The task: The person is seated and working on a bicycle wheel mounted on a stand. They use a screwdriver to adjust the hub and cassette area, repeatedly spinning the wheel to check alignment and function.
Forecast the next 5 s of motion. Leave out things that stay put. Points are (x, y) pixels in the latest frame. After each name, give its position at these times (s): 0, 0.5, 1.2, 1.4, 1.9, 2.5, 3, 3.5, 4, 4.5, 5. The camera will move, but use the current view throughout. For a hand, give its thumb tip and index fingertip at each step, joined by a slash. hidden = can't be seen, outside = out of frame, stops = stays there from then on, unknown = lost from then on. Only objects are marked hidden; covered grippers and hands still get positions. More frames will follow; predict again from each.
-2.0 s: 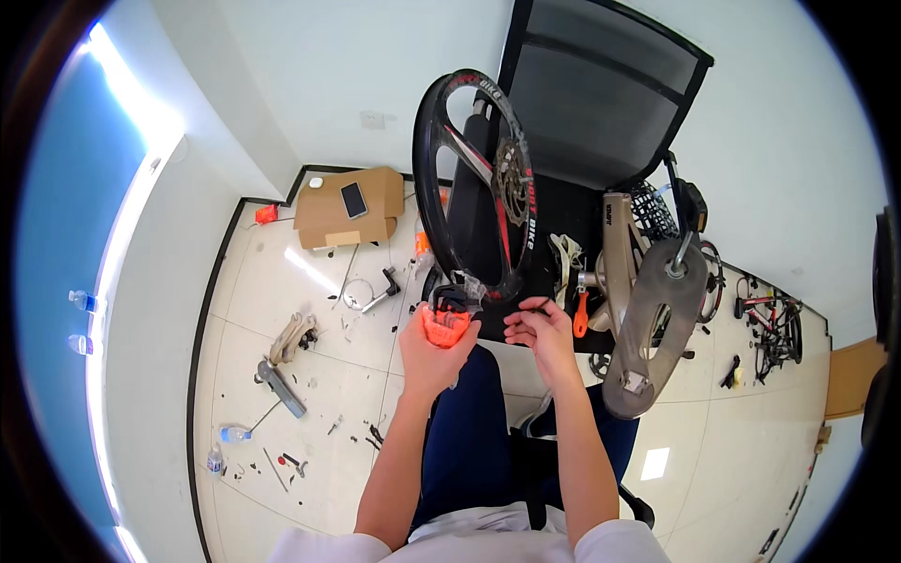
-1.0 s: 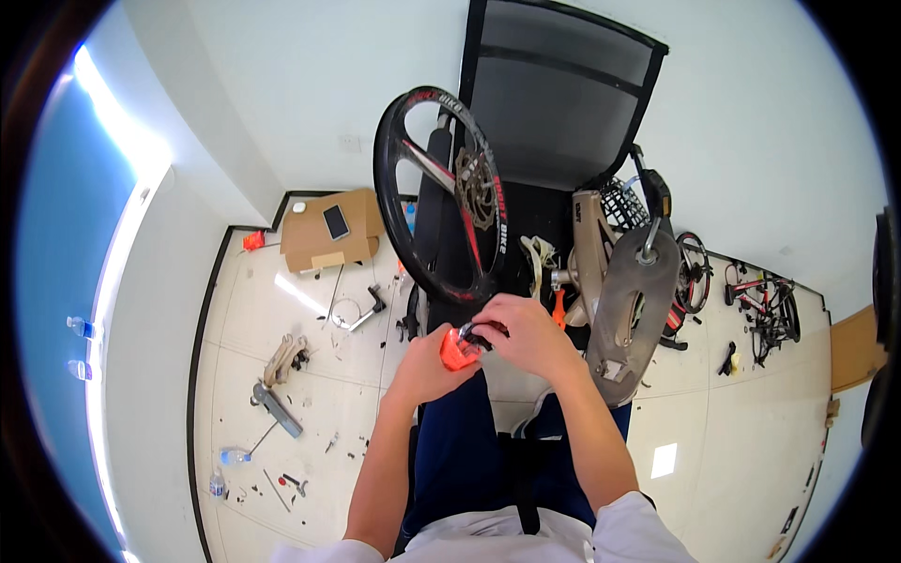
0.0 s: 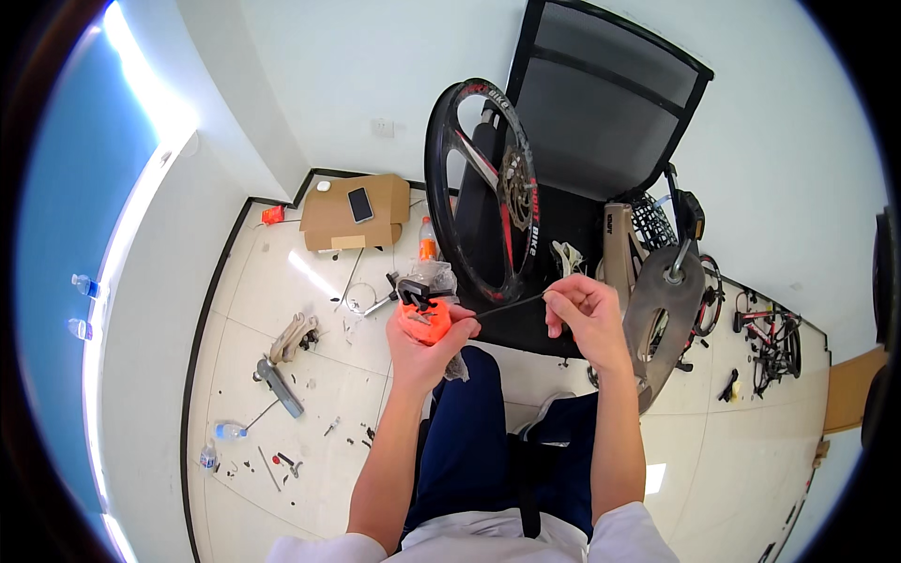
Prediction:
black three-spoke bicycle wheel with brake disc: (486, 191) (486, 191) (486, 191) (486, 191) (479, 184) (483, 182) (481, 189) (487, 190) (490, 193) (484, 215) (486, 221)
hex key set in orange holder: (424, 320) (448, 322) (432, 331) (436, 331) (438, 333) (434, 330) (435, 329) (384, 210) (413, 196) (414, 270) (427, 299)
black hex key: (510, 305) (516, 297) (521, 197) (520, 194) hidden hidden hidden hidden hidden hidden hidden
left hand: (470, 323)/(461, 318) (480, 320)/(471, 321) (463, 328)/(449, 326) (470, 330)/(456, 329) (472, 331)/(458, 330) (467, 327)/(451, 323) (468, 326)/(452, 323) (420, 197)/(407, 197) (451, 199)/(439, 199) (447, 262)/(428, 256) (457, 285)/(436, 280)
right hand: (549, 296)/(546, 296) (540, 284)/(523, 278) (524, 191)/(522, 196) (526, 190)/(523, 193) (525, 189)/(520, 195) (526, 190)/(526, 193) (525, 186)/(522, 195) (526, 191)/(526, 197) (520, 199)/(522, 206) (517, 218)/(518, 232) (529, 232)/(528, 247)

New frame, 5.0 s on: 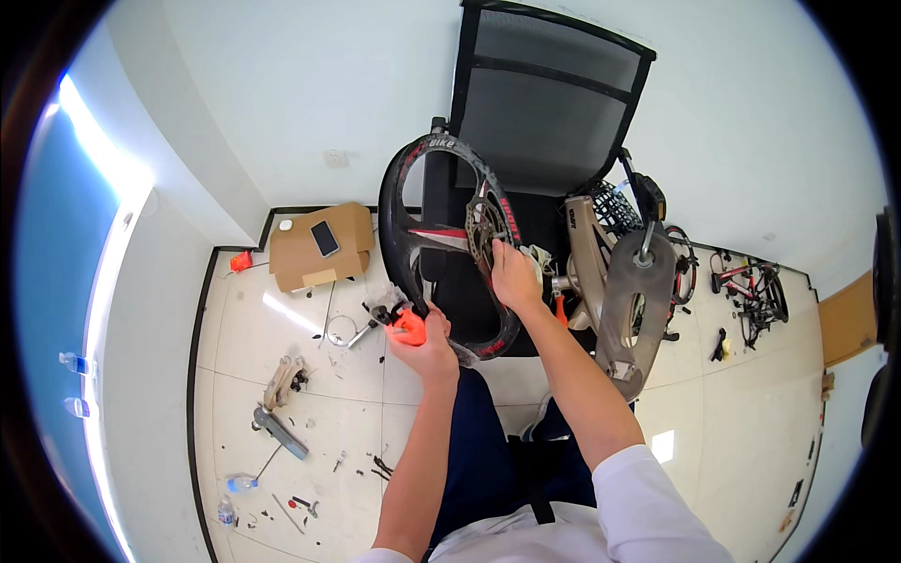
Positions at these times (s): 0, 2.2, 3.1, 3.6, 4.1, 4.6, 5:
left hand: (434, 310)/(413, 308) (433, 313)/(417, 318) (422, 318)/(409, 323) (423, 319)/(408, 322) (421, 324)/(416, 322) (431, 321)/(419, 325) (431, 322)/(412, 320)
right hand: (495, 243)/(497, 257) (494, 242)/(497, 260) (498, 246)/(499, 268) (499, 253)/(499, 280) (491, 231)/(491, 259) (496, 230)/(494, 253) (513, 262)/(515, 275)

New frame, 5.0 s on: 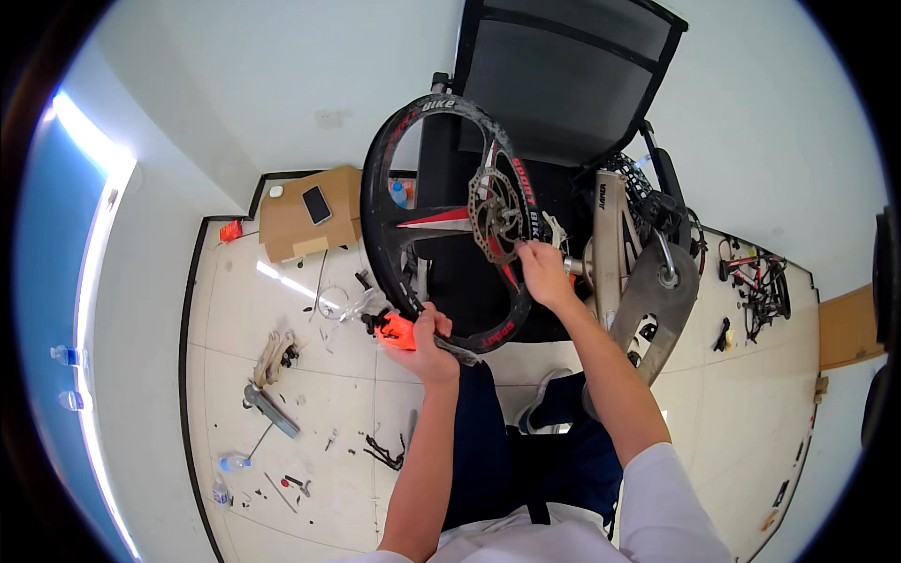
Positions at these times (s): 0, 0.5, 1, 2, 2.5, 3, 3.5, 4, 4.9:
right hand: (520, 241)/(521, 255) (509, 238)/(508, 251) (505, 250)/(511, 255) (510, 230)/(518, 255) (510, 229)/(509, 253) (507, 236)/(510, 244) (514, 227)/(510, 251) (509, 230)/(512, 247) (508, 232)/(524, 235)

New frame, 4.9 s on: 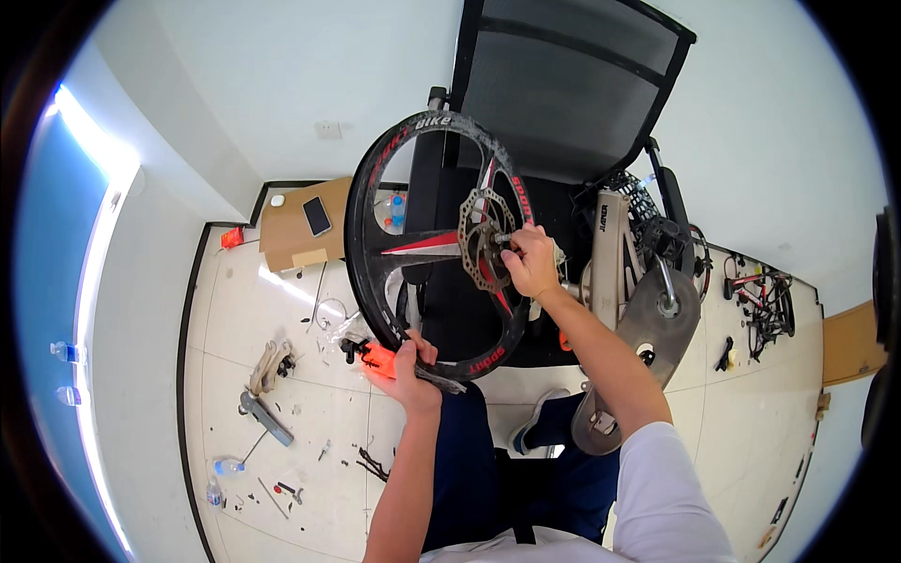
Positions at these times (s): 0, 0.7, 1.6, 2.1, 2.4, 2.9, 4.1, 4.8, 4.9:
hex key set in orange holder: (379, 360) (380, 356) (387, 354) (381, 355) (381, 355) (381, 352) (535, 275) (533, 218) (545, 213)
black hex key: (500, 249) hidden hidden (507, 255) hidden hidden hidden (642, 480) (646, 478)
left hand: (408, 342)/(389, 339) (409, 337)/(392, 335) (412, 336)/(397, 338) (408, 336)/(397, 337) (408, 338)/(400, 338) (408, 337)/(403, 338) (549, 262)/(545, 269) (546, 208)/(520, 207) (568, 234)/(553, 224)
right hand: (503, 256)/(519, 258) (508, 244)/(512, 273) (501, 252)/(509, 271) (515, 257)/(513, 264) (504, 254)/(503, 258) (505, 253)/(503, 262) (631, 445)/(620, 456) (659, 440)/(652, 447) (664, 438)/(656, 444)

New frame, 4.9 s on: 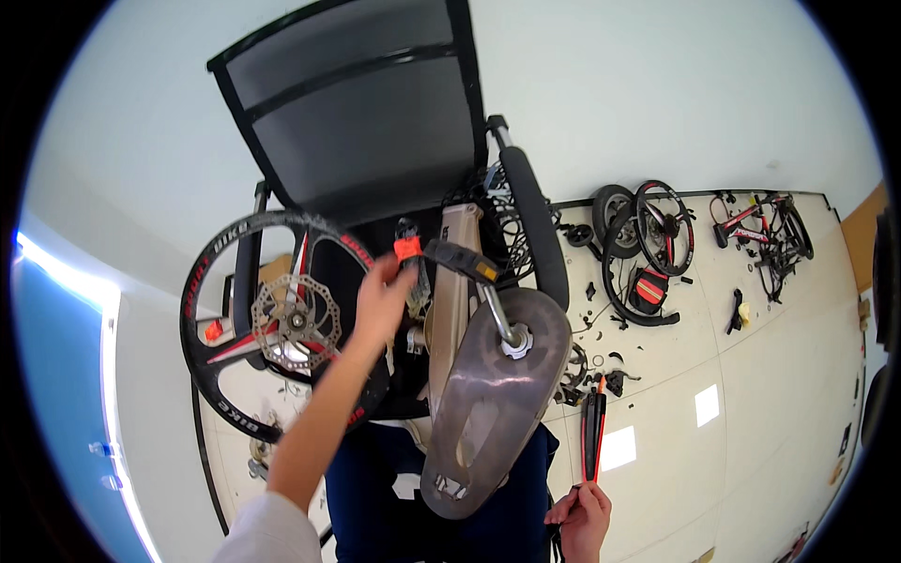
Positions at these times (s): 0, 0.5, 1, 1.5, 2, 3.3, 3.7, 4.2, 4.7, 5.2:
black hex key: (555, 536) (554, 523) (556, 509) (558, 505) (564, 509) (553, 520) hidden hidden hidden hidden
beige bike frame with chain guard and pedals: (490, 380) (482, 391) (482, 395) (486, 382) (491, 387) (519, 387) (519, 391) (524, 397) (516, 416) (572, 474)
left hand: (409, 272)/(400, 264) (499, 493)/(423, 432) (483, 486)/(413, 428) (501, 476)/(425, 417) (524, 480)/(449, 429) (533, 472)/(471, 423) (537, 472)/(481, 424) (494, 403)/(480, 420) (461, 411)/(480, 409) (480, 482)/(509, 471)
right hand: (583, 486)/(573, 493) (576, 484)/(561, 498) (571, 476)/(556, 488) (574, 471)/(560, 481) (585, 472)/(574, 483) (572, 480)/(560, 490) (593, 423)/(583, 431) (552, 397)/(557, 396) (524, 428)/(534, 421) (568, 491)/(577, 475)

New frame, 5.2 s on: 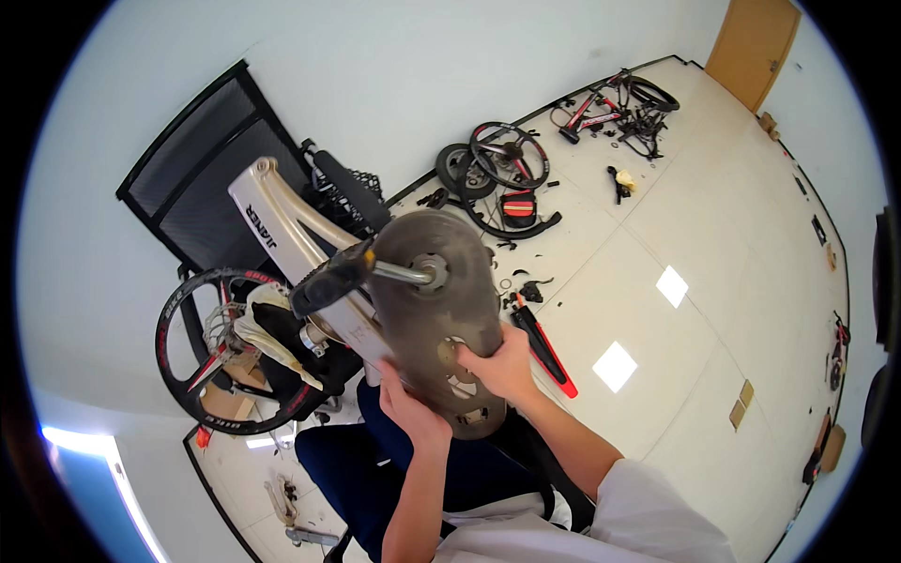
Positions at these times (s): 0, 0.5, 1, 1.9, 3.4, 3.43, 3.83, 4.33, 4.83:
beige bike frame with chain guard and pedals: (422, 310) (624, 228) (596, 261) (540, 276) (402, 296) stops
left hand: (379, 361)/(403, 350) (585, 345)/(578, 334) (367, 412)/(373, 412) (368, 439)/(366, 439) (256, 440)/(264, 445) stops
right hand: (459, 345)/(466, 334) (652, 267)/(661, 263) (614, 275)/(626, 275) (559, 283)/(573, 288) (259, 322)/(270, 332) (260, 324)/(271, 333) (263, 326)/(274, 337) (260, 329)/(273, 336) (260, 317)/(269, 326)

